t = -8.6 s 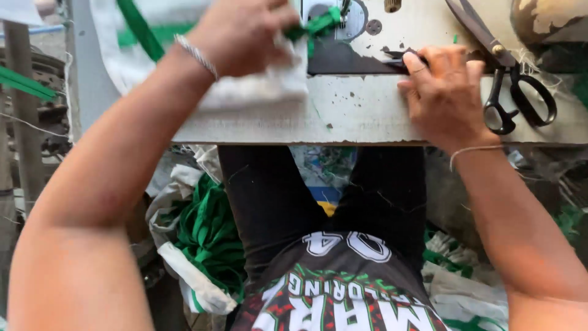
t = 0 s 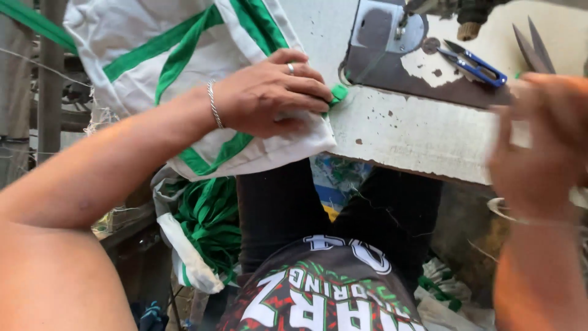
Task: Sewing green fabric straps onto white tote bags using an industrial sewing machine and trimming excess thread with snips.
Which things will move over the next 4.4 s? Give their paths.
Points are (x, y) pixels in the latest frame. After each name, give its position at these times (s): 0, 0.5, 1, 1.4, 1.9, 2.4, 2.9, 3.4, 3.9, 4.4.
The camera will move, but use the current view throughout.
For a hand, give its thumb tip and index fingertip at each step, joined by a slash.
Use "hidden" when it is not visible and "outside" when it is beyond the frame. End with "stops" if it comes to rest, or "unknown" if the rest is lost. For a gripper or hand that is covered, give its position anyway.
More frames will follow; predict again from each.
white tote bag with green straps: (198, 69) (195, 85) (202, 74) (190, 81) (207, 89) (208, 89) (209, 89) (208, 86) (208, 96) (220, 106)
blue thread snips: (475, 64) (475, 64) (475, 64) (475, 64) (475, 64) (475, 64) (475, 64) (475, 64) (475, 64) (403, 123)
left hand: (307, 122)/(327, 113) (337, 100)/(332, 95) (313, 91)/(325, 90) (331, 79)/(322, 70) (348, 110)/(331, 93) (349, 111)/(332, 93) (349, 121)/(350, 103) (347, 115)/(350, 122) (362, 145)/(354, 142) (333, 163)/(334, 159)
right hand: (526, 115)/(549, 91) (360, 79)/(363, 90) unknown

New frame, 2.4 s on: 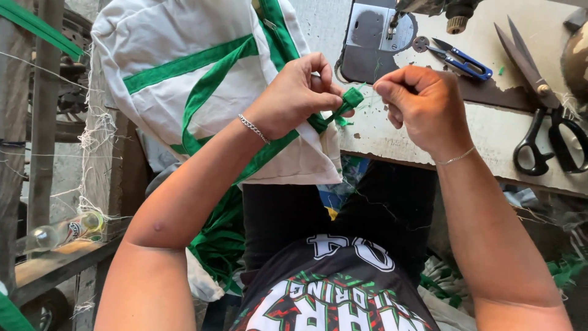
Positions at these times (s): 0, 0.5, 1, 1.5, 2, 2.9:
white tote bag with green straps: (208, 85) (209, 84) (208, 81) (210, 89) (221, 99) (220, 103)
blue thread snips: (461, 61) (461, 61) (461, 61) (461, 61) (395, 113) (355, 153)
left hand: (343, 103)/(326, 86) (343, 113)/(344, 95) (342, 107)/(344, 113) (357, 133)/(350, 131) (330, 153)/(331, 148) (343, 157)/(341, 158)
right hand: (380, 82)/(378, 91) (385, 95)/(381, 106) (406, 106)/(406, 116) (381, 97)/(390, 92) (419, 112)/(407, 111) (361, 156)/(362, 145)

